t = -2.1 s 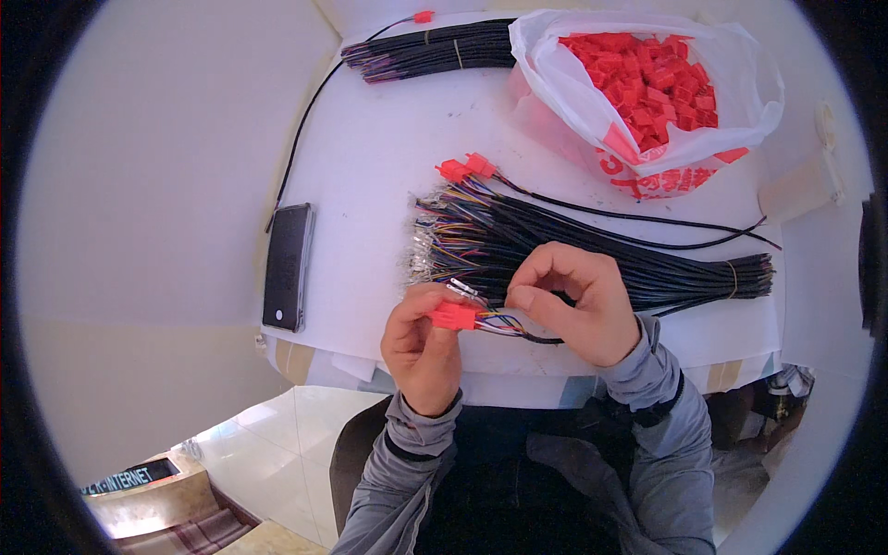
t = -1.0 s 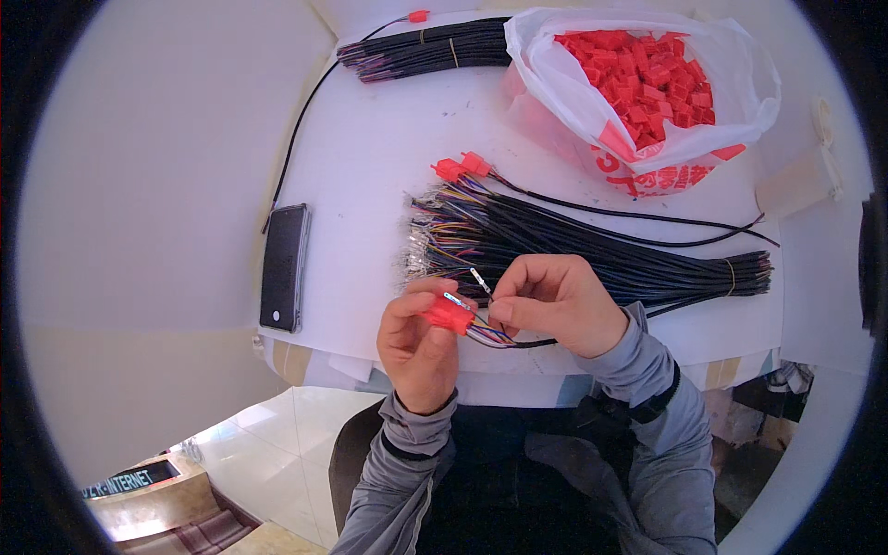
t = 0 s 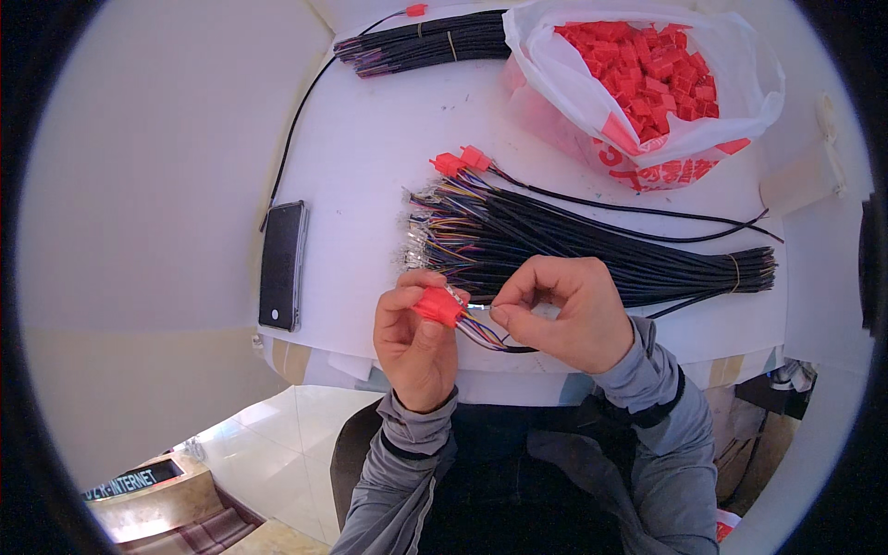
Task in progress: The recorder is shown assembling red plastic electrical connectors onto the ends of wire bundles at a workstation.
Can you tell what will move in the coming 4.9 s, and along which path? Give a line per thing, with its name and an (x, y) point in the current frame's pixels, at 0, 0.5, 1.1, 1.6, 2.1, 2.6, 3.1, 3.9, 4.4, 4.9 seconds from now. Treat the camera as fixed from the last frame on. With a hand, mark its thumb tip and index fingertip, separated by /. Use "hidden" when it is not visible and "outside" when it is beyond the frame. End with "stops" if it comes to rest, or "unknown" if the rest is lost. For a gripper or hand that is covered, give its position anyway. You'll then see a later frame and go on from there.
black cable with red connector: (445, 309) (447, 307) (460, 309) (465, 314) (459, 315) (465, 317) stops
left hand: (431, 326)/(415, 288) (433, 320)/(420, 285) (449, 328)/(427, 294) (459, 331)/(435, 310) (450, 333)/(430, 304) (456, 336)/(438, 304) (451, 339)/(441, 299) (449, 336)/(440, 297) (461, 342)/(448, 302) (447, 339)/(433, 304)
right hand: (501, 314)/(504, 305) (505, 323)/(511, 314) (504, 321)/(514, 316) (504, 321)/(510, 316) (508, 320)/(505, 302) (507, 331)/(504, 313) (513, 329)/(510, 323) stops

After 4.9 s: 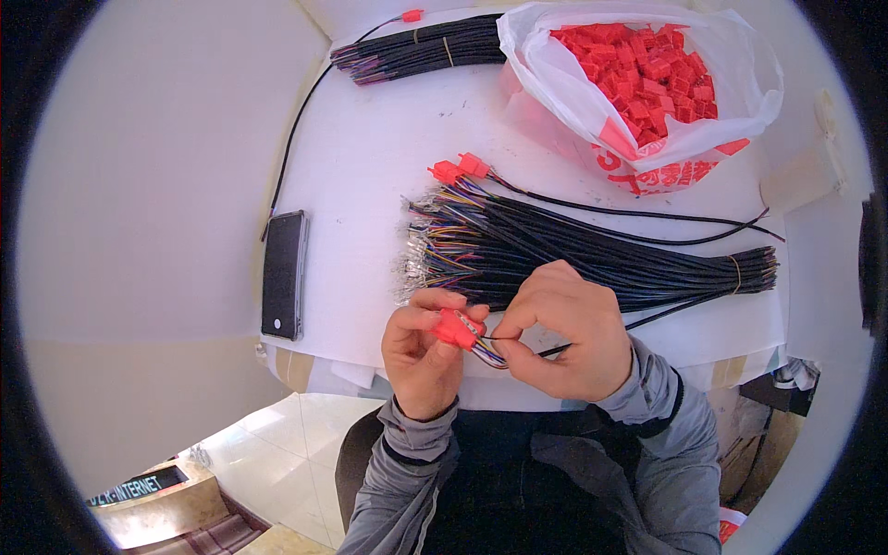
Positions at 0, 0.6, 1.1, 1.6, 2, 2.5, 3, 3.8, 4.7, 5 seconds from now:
left hand: (447, 348)/(432, 313) (445, 340)/(435, 307) (449, 340)/(432, 301) (456, 334)/(441, 300) (452, 334)/(438, 302) (451, 337)/(437, 303) (463, 338)/(446, 307) (453, 336)/(439, 305) (450, 334)/(438, 298) (450, 332)/(441, 294)
right hand: (510, 341)/(514, 337) (500, 338)/(510, 337) (496, 338)/(503, 330) (501, 330)/(505, 331) (499, 335)/(504, 330) (504, 335)/(509, 330) (506, 335)/(508, 326) (489, 327)/(491, 328) (507, 327)/(506, 319) (505, 328)/(504, 322)

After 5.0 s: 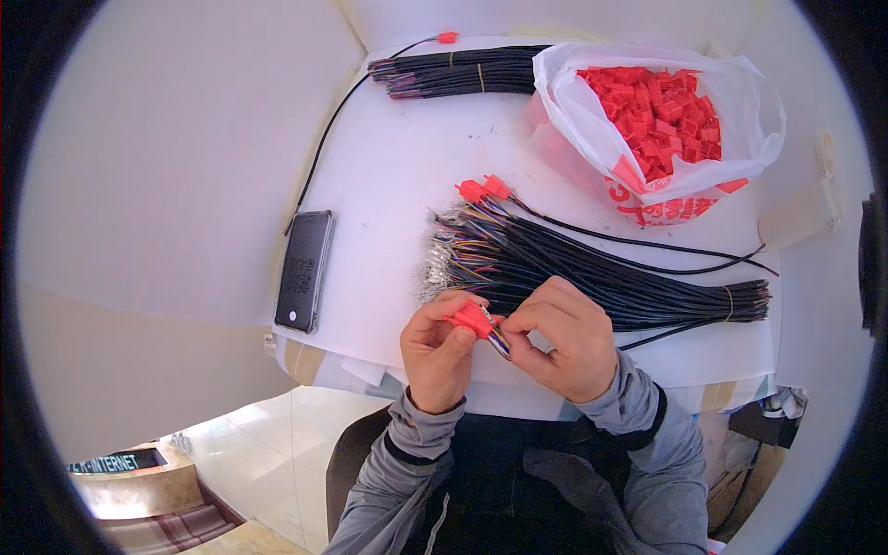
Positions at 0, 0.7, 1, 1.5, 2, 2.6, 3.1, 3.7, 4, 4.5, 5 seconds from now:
right hand: (516, 335)/(518, 328) (513, 334)/(516, 325) (514, 332)/(515, 325) (513, 335)/(515, 327) (518, 319)/(519, 309) (510, 327)/(514, 315) (524, 339)/(524, 326) (519, 342)/(524, 327) (520, 340)/(526, 330) (519, 345)/(523, 333) (518, 350)/(522, 338)

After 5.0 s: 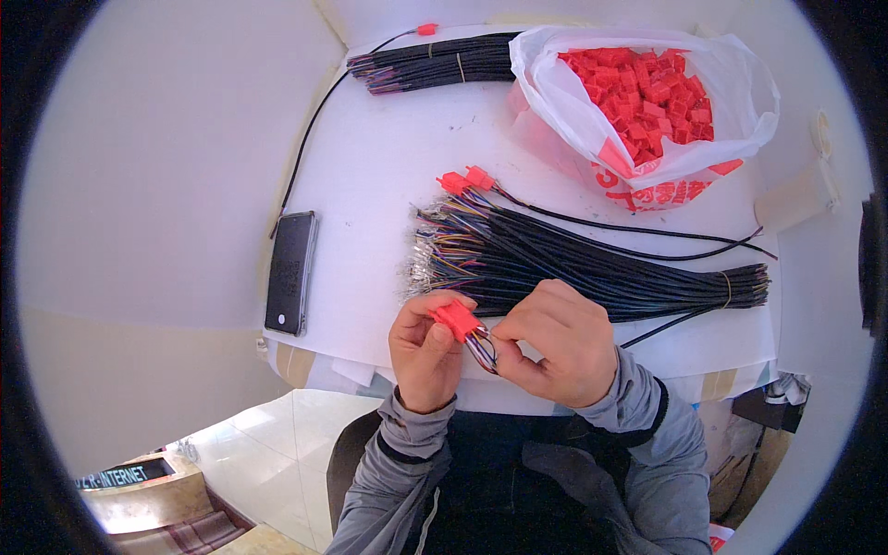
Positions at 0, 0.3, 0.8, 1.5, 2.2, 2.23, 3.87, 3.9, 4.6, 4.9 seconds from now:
black cable with red connector: (463, 322) (464, 325) (467, 327) (467, 331) (468, 324) (466, 323) (469, 325) (469, 325) (465, 320) (430, 375)
left hand: (438, 333)/(445, 298) (442, 338)/(444, 301) (455, 339)/(447, 309) (452, 346)/(445, 311) (452, 337)/(444, 301) (449, 336)/(443, 301) (448, 331)/(451, 298) (449, 332)/(452, 299) (448, 329)/(445, 299) (410, 384)/(404, 357)
right hand: (505, 347)/(508, 335) (510, 344)/(506, 326) (505, 344)/(501, 326) (506, 345)/(509, 333) (503, 333)/(508, 322) (504, 332)/(509, 323) (500, 333)/(500, 321) (500, 333)/(500, 321) (508, 325)/(502, 313) (526, 397)/(517, 371)

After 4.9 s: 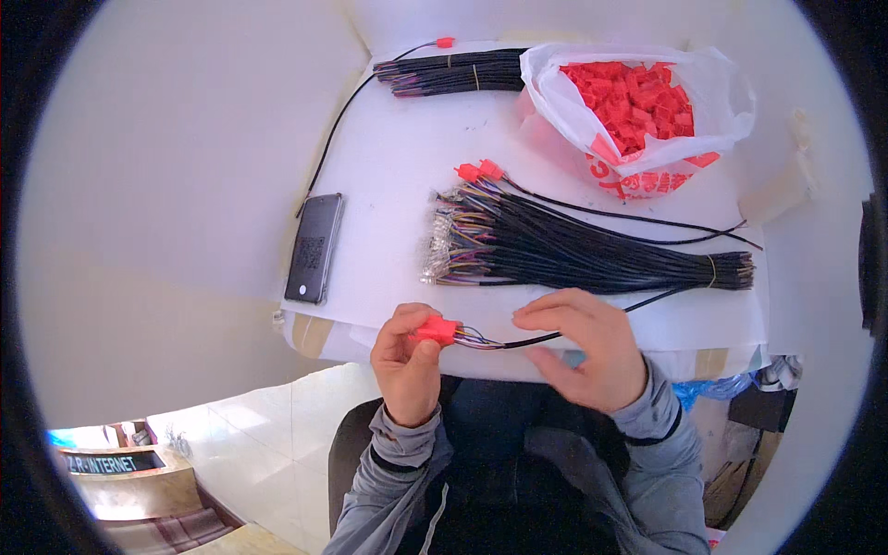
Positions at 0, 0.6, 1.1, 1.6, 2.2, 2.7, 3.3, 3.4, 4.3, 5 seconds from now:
black cable with red connector: (445, 332) (473, 389) (488, 389) (497, 400) (500, 403) (500, 403) (501, 404) (501, 403) (498, 405) (483, 401)
left hand: (428, 338)/(422, 315) (446, 378)/(457, 367) (463, 370)/(476, 364) (470, 365)/(482, 386) (477, 363)/(491, 387) (477, 360)/(490, 386) (479, 357)/(495, 385) (480, 356)/(495, 385) (476, 359)/(488, 386) (462, 359)/(478, 384)
right hand: (533, 346)/(526, 317) (505, 401)/(513, 389) (515, 401)/(523, 393) (523, 414)/(528, 404) (527, 415)/(535, 408) (526, 418)/(534, 415) (524, 421)/(533, 411) (523, 422)/(534, 410) (520, 425)/(530, 412) (530, 427)/(542, 415)

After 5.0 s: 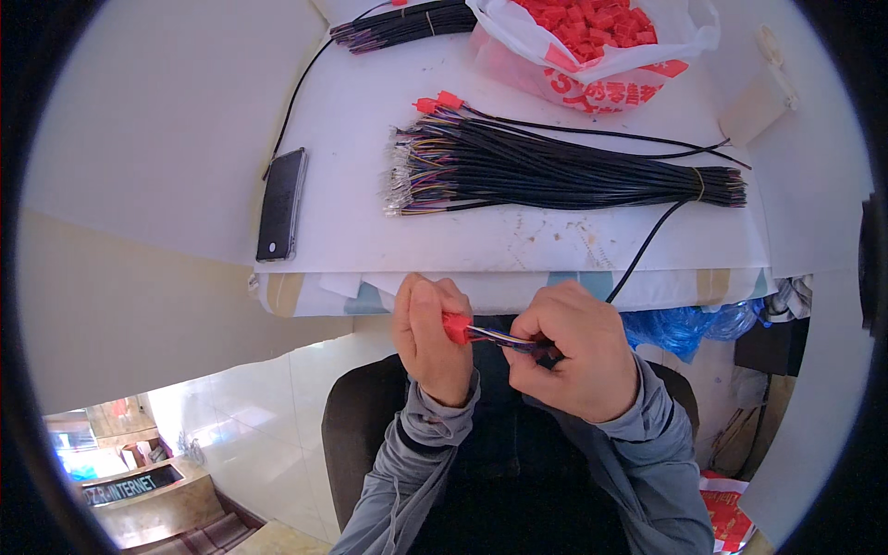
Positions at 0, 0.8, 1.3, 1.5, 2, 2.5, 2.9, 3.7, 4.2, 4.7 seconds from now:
black cable with red connector: (459, 329) (466, 325) (465, 323) (464, 321) (465, 326) (471, 330) (471, 324) (470, 325) (465, 330) (476, 336)
left hand: (430, 283)/(452, 312) (416, 287)/(454, 302) (410, 293)/(449, 301) (410, 294)/(448, 300) (410, 299)/(451, 303) (422, 345)/(443, 307) (430, 339)/(446, 302) (423, 332)/(453, 302) (409, 314)/(448, 307) (430, 294)/(461, 314)
right hand: (517, 355)/(528, 338) (518, 344)/(532, 330) (523, 342)/(534, 330) (521, 342)/(531, 330) (514, 349)/(518, 328) (512, 357)/(517, 330) (510, 360)/(511, 328) (510, 365)/(508, 330) (512, 357)/(508, 325) (509, 356)/(506, 333)

